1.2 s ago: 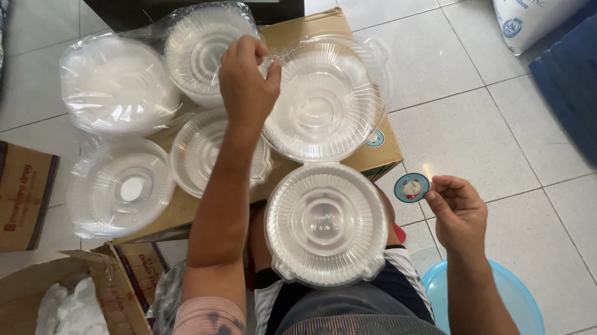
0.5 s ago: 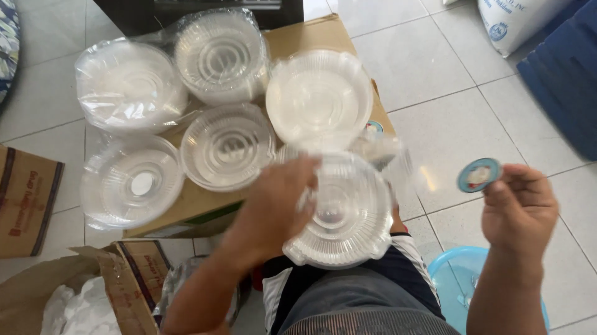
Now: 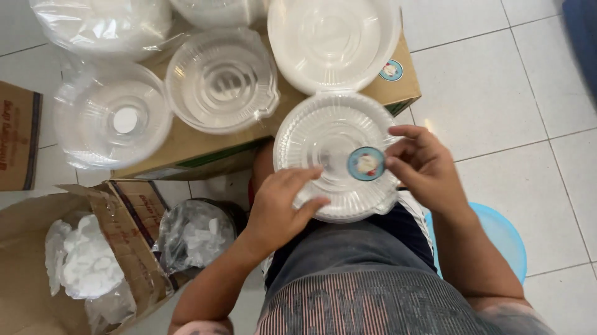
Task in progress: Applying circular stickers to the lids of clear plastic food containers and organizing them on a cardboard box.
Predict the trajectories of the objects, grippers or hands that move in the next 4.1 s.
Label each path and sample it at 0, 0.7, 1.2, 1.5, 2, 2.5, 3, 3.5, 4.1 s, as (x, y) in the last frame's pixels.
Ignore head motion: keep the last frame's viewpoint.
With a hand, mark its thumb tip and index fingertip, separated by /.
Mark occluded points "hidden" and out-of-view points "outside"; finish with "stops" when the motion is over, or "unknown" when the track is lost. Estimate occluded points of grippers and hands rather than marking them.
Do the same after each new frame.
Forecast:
round blue sticker: (366, 164) (345, 151) (343, 155) (342, 155) (340, 157) (339, 157) (342, 158) (349, 150) hidden
clear plastic container with hinged ribbed lid: (338, 156) (338, 156) (338, 156) (338, 156) (338, 156) (338, 156) (338, 156) (344, 154) (321, 34)
left hand: (331, 201)/(323, 168) (325, 149)/(323, 124) (324, 152)/(324, 126) (324, 152)/(325, 127) (323, 154)/(326, 127) (322, 153)/(307, 133) (319, 154)/(300, 127) (315, 152)/(290, 113) (150, 45)/(138, 31)
right hand: (387, 163)/(394, 128) (363, 142)/(362, 109) (359, 147)/(358, 113) (359, 149)/(359, 115) (353, 152)/(354, 119) (351, 153)/(345, 137) (315, 217)/(325, 158) (420, 169)/(412, 124) (379, 105)/(411, 17)

